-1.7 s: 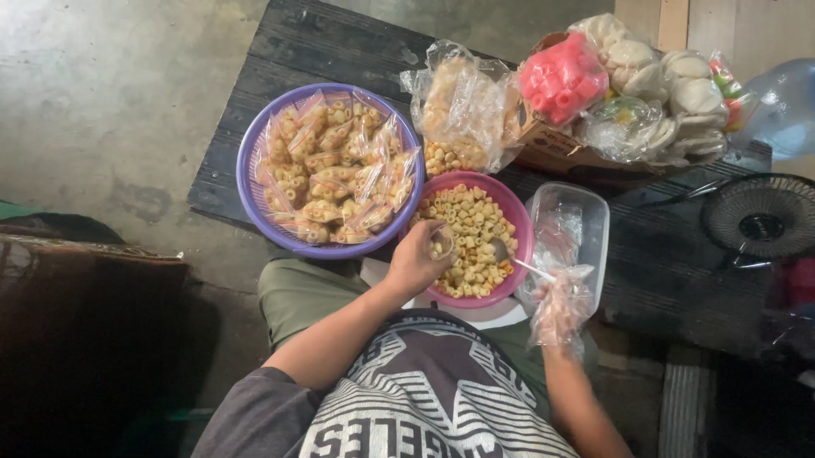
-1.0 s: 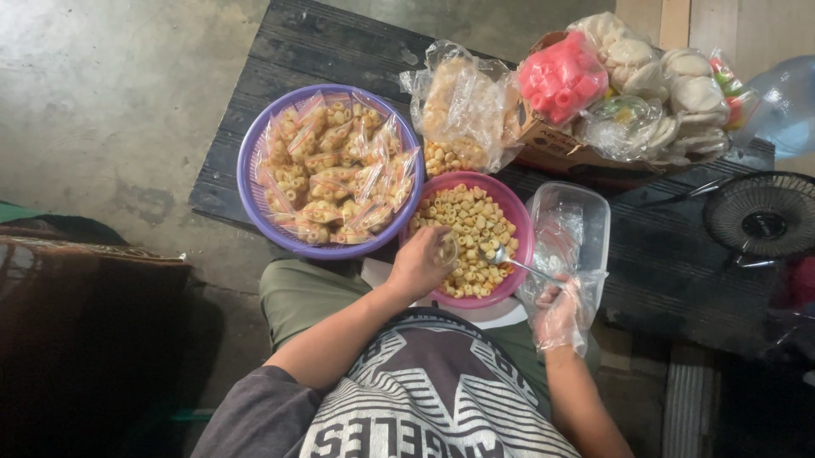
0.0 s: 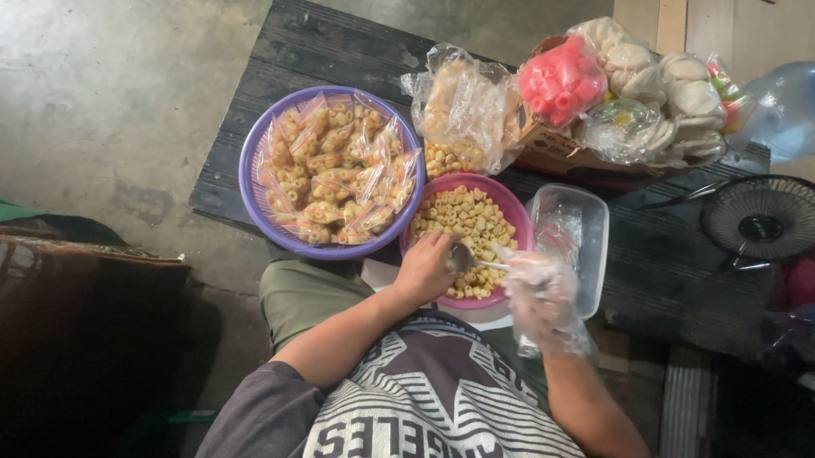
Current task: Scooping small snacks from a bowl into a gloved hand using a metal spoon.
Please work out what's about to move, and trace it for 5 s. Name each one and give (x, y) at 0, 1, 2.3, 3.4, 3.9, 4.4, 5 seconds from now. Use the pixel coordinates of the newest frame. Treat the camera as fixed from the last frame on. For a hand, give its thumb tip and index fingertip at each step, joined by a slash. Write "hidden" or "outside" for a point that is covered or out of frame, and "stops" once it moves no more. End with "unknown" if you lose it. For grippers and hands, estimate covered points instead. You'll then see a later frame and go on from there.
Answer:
metal spoon: (484, 263) (512, 271) (512, 264) (485, 265) (525, 257) (507, 274) (520, 263)
small clear plastic snack bag: (453, 258) (438, 239) (443, 246) (452, 254) (441, 246) (439, 237) (453, 247)
left hand: (459, 274)/(457, 241) (454, 250)/(444, 220) (452, 262)/(445, 229) (466, 271)/(459, 236) (450, 256)/(446, 223) (449, 246)/(444, 219) (453, 266)/(454, 231)
right hand: (509, 264)/(520, 254) (547, 291)/(539, 279) (563, 278)/(548, 274) (511, 296)/(525, 273) (560, 273)/(559, 270) (548, 285)/(536, 285) (585, 270)/(571, 272)

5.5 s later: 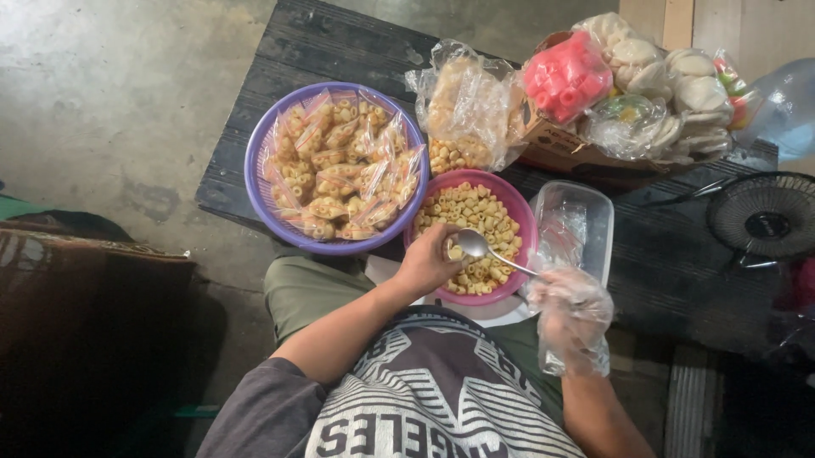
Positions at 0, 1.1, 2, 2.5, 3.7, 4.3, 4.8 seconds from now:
metal spoon: (499, 258) (482, 243) (469, 247) stops
small clear plastic snack bag: (455, 249) (465, 261) (469, 260) (472, 263) (273, 159) (265, 166) (283, 176)
left hand: (467, 265)/(461, 229) (480, 286)/(482, 243) (481, 277)/(474, 259) (468, 261)/(468, 260) (292, 169)/(273, 127) (290, 175)/(289, 172) (308, 175)/(312, 190)
right hand: (554, 291)/(557, 274) (469, 275)/(476, 252) (479, 269)/(487, 271) (479, 262)/(484, 263) (509, 276)/(509, 260) (506, 281)/(510, 269) (513, 269)/(511, 265)

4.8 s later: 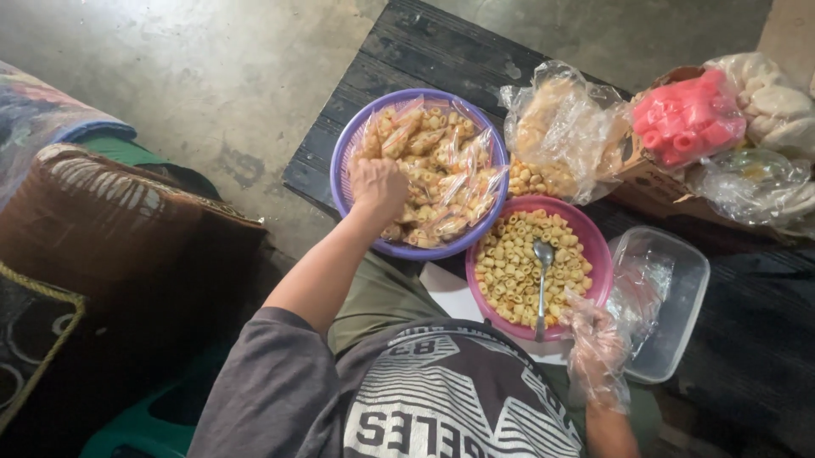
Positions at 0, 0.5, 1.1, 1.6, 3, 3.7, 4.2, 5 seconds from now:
small clear plastic snack bag: (365, 170) (318, 166) (398, 172) hidden hidden hidden hidden hidden
small clear plastic snack bag: hidden hidden hidden (685, 325) (575, 287) (558, 291) (556, 294) (537, 293)
left hand: (389, 173)/(389, 188) (348, 174)/(344, 178) (417, 176)/(409, 165) (513, 255)/(516, 240) (564, 320)/(574, 292) (554, 299)/(555, 297) (548, 303)/(534, 300) (538, 289)/(527, 290)
right hand: (579, 310)/(577, 305) (613, 283)/(617, 282) (625, 328)/(641, 317) (694, 324)/(697, 326) (585, 283)/(585, 290) (542, 305)/(552, 290) (552, 296)/(562, 287) (545, 311)/(539, 295)

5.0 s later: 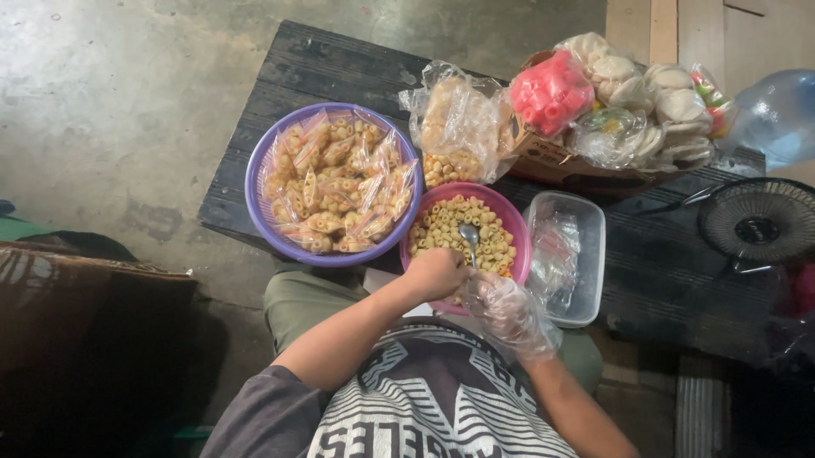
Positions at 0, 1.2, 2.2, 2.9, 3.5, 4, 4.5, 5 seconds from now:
metal spoon: (472, 252) (472, 252) (472, 252) (472, 252) (472, 252) (472, 252) (485, 254) (495, 265)
small clear plastic snack bag: (469, 274) (472, 279) (468, 284) (467, 283) (464, 278) (448, 259) (440, 253) (438, 251)
left hand: (466, 269)/(459, 272) (469, 285)/(464, 276) (463, 292)/(466, 276) (461, 300)/(473, 273) (465, 297)/(463, 264) (457, 277)/(448, 247) (453, 272)/(441, 235) (453, 263)/(445, 235)
right hand: (481, 289)/(472, 276) (458, 288)/(458, 280) (457, 303)/(460, 285) (465, 300)/(463, 287) (471, 304)/(461, 293) (474, 290)/(471, 302) (471, 290)/(466, 283) (500, 284)/(502, 274)

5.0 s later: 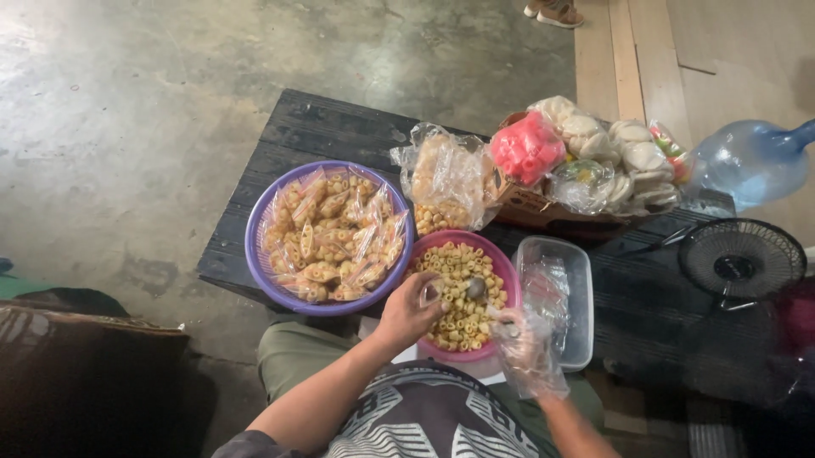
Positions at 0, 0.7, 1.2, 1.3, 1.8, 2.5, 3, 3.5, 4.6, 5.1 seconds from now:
metal spoon: (485, 305) (501, 304) (487, 319) (488, 319) (504, 309) (483, 311) (487, 308) (489, 307) (475, 307) (494, 288)
small clear plastic snack bag: (430, 294) (432, 293) (434, 294) (434, 294) (434, 288) (443, 302) (433, 295) (429, 294) (449, 306) (432, 292)
left hand: (446, 305)/(437, 278) (448, 307)/(436, 276) (446, 309)/(435, 280) (452, 309)/(436, 277) (441, 303)/(431, 272) (451, 313)/(449, 287) (443, 311)/(433, 277) (439, 308)/(431, 275) (456, 326)/(452, 285) (450, 311)/(435, 275)
right hand: (491, 324)/(493, 315) (530, 323)/(523, 315) (528, 333)/(516, 326) (517, 325)/(513, 324) (555, 326)/(547, 322) (529, 332)/(528, 318) (517, 318)/(516, 310) (508, 307)/(504, 311) (501, 310)/(499, 302) (522, 304)/(521, 288)

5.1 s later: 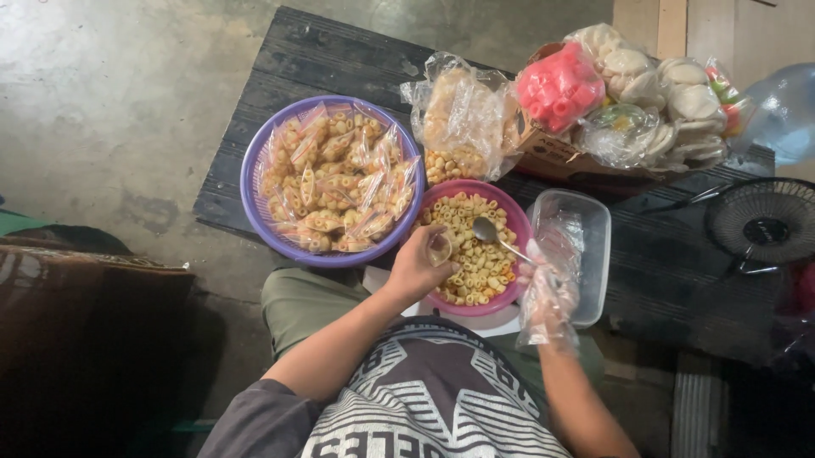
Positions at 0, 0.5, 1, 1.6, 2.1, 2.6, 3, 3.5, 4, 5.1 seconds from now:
metal spoon: (507, 246) (493, 261) (512, 260) (513, 253) (492, 256) (504, 272) (511, 270) (515, 254) (468, 264) (512, 265)
small clear plastic snack bag: (439, 247) (436, 247) (442, 247) (447, 247) (436, 248) (444, 251) (456, 259) (448, 254) (426, 251) (431, 253)
left hand: (458, 268)/(444, 229) (447, 264)/(438, 229) (446, 260)/(441, 233) (457, 264)/(448, 232) (450, 261)/(437, 228) (454, 267)/(446, 233) (456, 276)/(457, 242) (455, 269)/(449, 235) (442, 256)/(427, 223) (447, 264)/(433, 231)
right hand: (535, 263)/(535, 246) (529, 272)/(518, 261) (564, 268)/(553, 266) (553, 268)/(553, 264) (528, 271)/(519, 262) (549, 280)/(538, 276) (569, 278)/(564, 277) (566, 276)/(563, 265) (503, 266)/(501, 261) (546, 280)/(539, 270)

